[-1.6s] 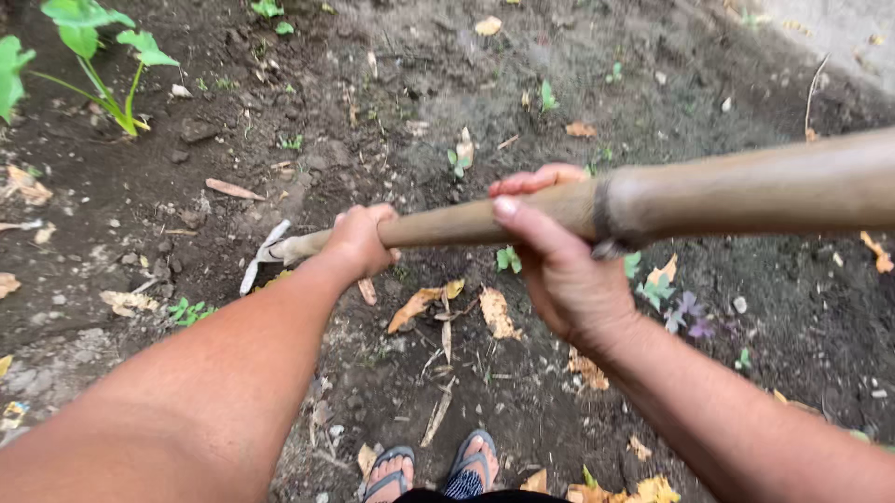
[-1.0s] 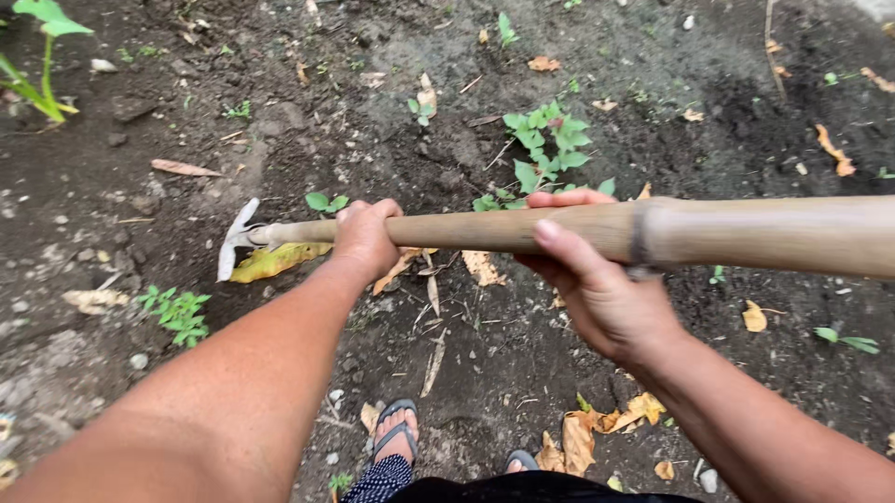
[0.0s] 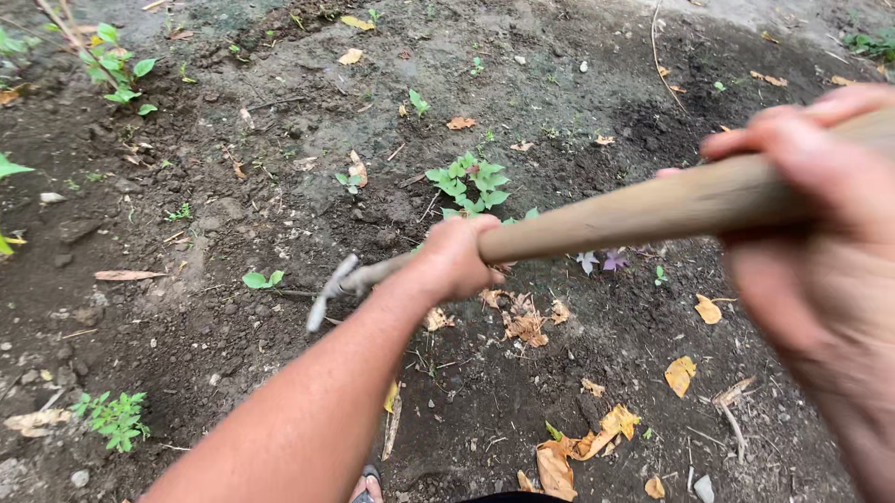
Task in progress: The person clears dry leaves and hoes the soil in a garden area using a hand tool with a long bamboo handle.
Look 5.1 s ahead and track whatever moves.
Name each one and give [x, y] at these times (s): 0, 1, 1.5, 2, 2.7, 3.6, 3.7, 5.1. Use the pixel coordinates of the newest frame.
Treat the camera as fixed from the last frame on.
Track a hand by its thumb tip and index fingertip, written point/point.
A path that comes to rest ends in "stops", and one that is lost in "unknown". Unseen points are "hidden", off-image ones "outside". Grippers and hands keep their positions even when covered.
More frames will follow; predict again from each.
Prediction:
hoe with long bamboo handle: [531, 238] [539, 203] [595, 247] [592, 244] [584, 256] [540, 293] [548, 299] [700, 385]
left hand: [501, 281]/[502, 245] [516, 249]/[509, 215] [563, 287]/[554, 253] [544, 291]/[536, 259] [542, 287]/[537, 259] [516, 313]/[520, 281] [519, 316]/[525, 287] [600, 380]/[620, 326]
right hand: [782, 147]/[828, 116] [754, 124]/[785, 112] [817, 133]/[858, 134] [718, 160]/[753, 147] [824, 205]/[848, 133] outside/[832, 197] outside/[862, 234] outside

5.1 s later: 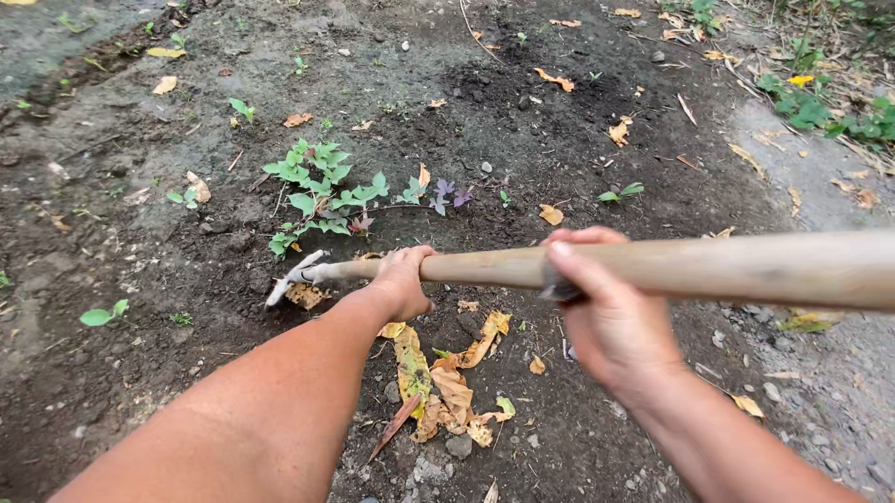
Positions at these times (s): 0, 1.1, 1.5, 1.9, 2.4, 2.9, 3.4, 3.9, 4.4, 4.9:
hoe with long bamboo handle: [468, 267] [538, 258] [602, 278] [532, 270] [611, 276] [667, 303] [572, 301] [472, 333] [439, 331] [554, 403]
left hand: [431, 306]/[435, 254] [493, 300]/[496, 244] [566, 304]/[578, 281] [489, 284]/[494, 256] [574, 302]/[561, 273] [592, 325]/[585, 296] [495, 326]/[494, 299] [442, 353]/[430, 327] [392, 346]/[403, 324] [478, 395]/[484, 368]
right hand: [561, 246]/[571, 237] [672, 236]/[704, 242] outside [657, 255]/[690, 251] [885, 193]/outside outside outside [680, 257]/[699, 232] [680, 295]/[711, 265] outside

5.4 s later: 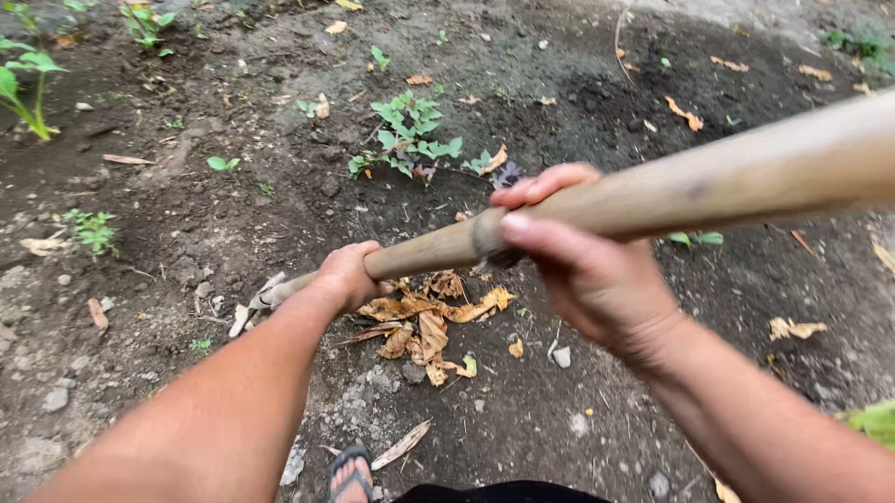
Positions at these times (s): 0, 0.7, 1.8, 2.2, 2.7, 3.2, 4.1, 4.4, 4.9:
hoe with long bamboo handle: [413, 256] [391, 243] [507, 278] [504, 223] [475, 217] [502, 232] [449, 268] [434, 267] [442, 272]
bunch of dry orange-brown leaves: [425, 324] [425, 324] [388, 304] [436, 329] stops
left hand: [389, 294]/[387, 271] [376, 287]/[398, 251] [486, 316]/[515, 284] [490, 258]/[499, 220] [432, 235]/[414, 228] [442, 232]/[447, 248] [399, 250]/[398, 263] stops
right hand: [507, 229]/[526, 197] [638, 47]/[636, 54] [663, 162]/[718, 136] [534, 208]/[557, 197] [589, 140]/[603, 129] [673, 130]/[689, 112] [439, 275]/[457, 251] [423, 270]/[456, 250] [478, 281]/[481, 248]

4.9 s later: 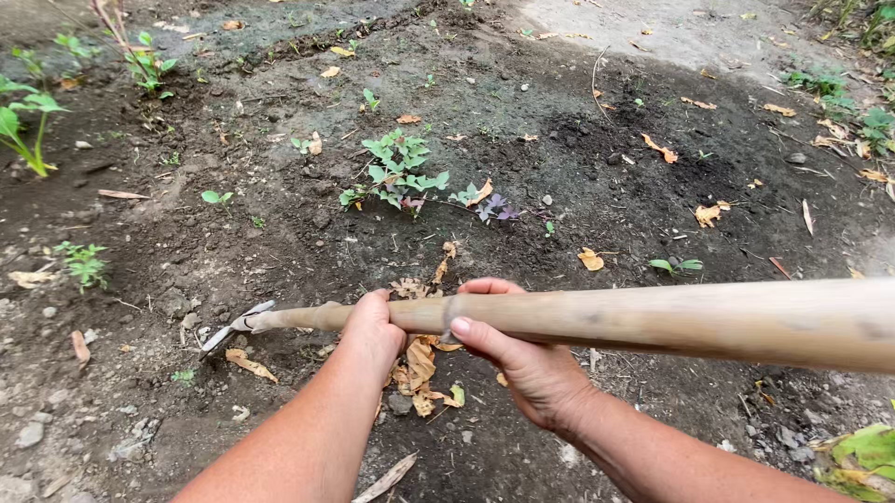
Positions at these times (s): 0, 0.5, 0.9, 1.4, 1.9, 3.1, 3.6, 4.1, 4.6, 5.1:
hoe with long bamboo handle: [427, 314] [446, 317] [466, 318] [475, 330] [519, 328] [619, 307] [550, 331] [657, 359] [529, 299] [529, 372]
bunch of dry orange-brown leaves: [417, 366] [417, 366] [417, 366] [417, 366] [417, 366] [403, 348] [408, 337] [495, 394] [472, 360] [472, 360]
left hand: [385, 290]/[388, 300] [401, 294]/[415, 298] [411, 294]/[418, 300] [411, 306]/[409, 314] [446, 305]/[447, 314] [521, 270]/[512, 285] [487, 300]/[488, 311] [547, 324]/[542, 340] [510, 271]/[515, 278] [541, 361]/[552, 373]
right hand: [458, 326]/[463, 292] [506, 324]/[507, 295] [541, 322]/[543, 294] [573, 330]/[585, 307] [763, 282]/[761, 270] outside [704, 335]/[705, 327] outside [537, 320]/[539, 330] [568, 431]/[570, 377]

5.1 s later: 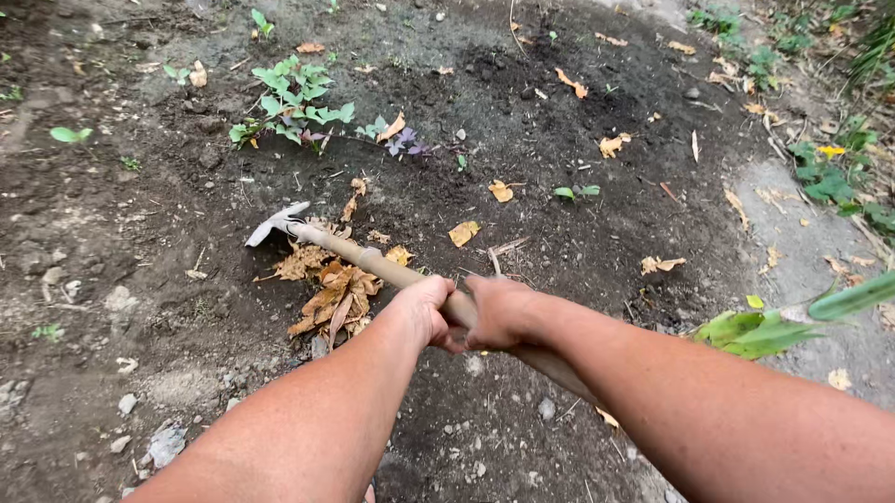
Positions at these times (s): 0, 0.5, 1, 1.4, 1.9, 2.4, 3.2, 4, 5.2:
hoe with long bamboo handle: [441, 298] [461, 372] [464, 293] [484, 369] [449, 339] [453, 361] [479, 328] [513, 371] [491, 363]
bunch of dry orange-brown leaves: [333, 286] [337, 295] [354, 283] [343, 287] [329, 287] [342, 277] [372, 268] [372, 268] [385, 300]
left hand: [457, 288]/[468, 299] [450, 333]/[450, 347] [465, 267]/[463, 277] [490, 341]/[491, 353] [432, 298]/[417, 303] [446, 330]/[447, 343] [474, 300]/[467, 307] [484, 331]/[469, 332] [494, 341]/[496, 355]
right hand: [470, 345]/[475, 296] [548, 483]/[541, 401] [476, 346]/[474, 293] [530, 471]/[521, 372] [522, 452]/[508, 362] [509, 439]/[492, 360] [499, 377]/[492, 327] [592, 462]/[562, 380] [526, 423]/[515, 387]

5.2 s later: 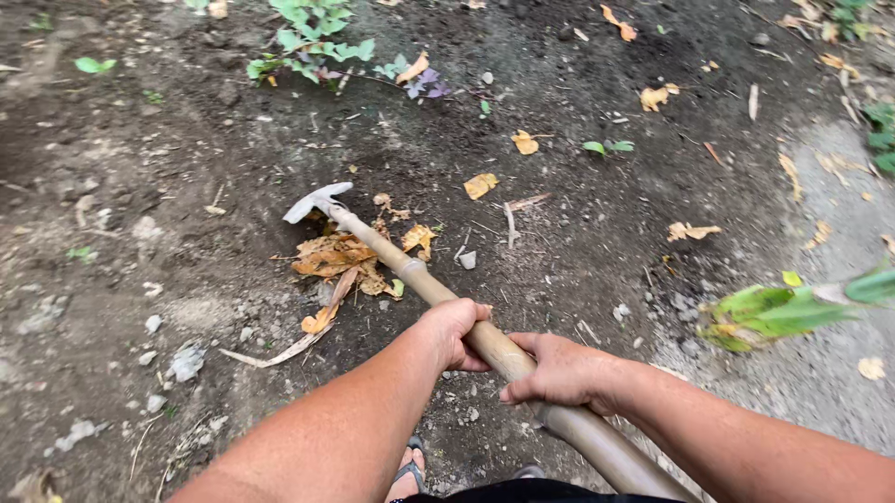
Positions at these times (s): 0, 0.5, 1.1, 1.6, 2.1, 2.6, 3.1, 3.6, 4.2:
hoe with long bamboo handle: [478, 333] [532, 367] [623, 403] [586, 353] [610, 376] [633, 368] [621, 398] [557, 403] [408, 471]
bunch of dry orange-brown leaves: [347, 258] [420, 325] [602, 374] [534, 342] [534, 342] [534, 342] [473, 350] [423, 374] [423, 374]
left hand: [487, 310]/[489, 324] [534, 345]/[533, 356] [592, 365]/[582, 366] [581, 326]/[580, 342] [612, 346]/[599, 351] [647, 358]/[646, 368] [617, 369]/[602, 369] [537, 355]/[519, 356] [372, 406]/[350, 406]
right hand: [502, 402]/[498, 362] [619, 457]/[580, 392] outside/[710, 448] [679, 450]/[633, 383] [716, 480]/[685, 441] [696, 453]/[664, 412] [735, 493]/[687, 446] outside/[632, 447] outside

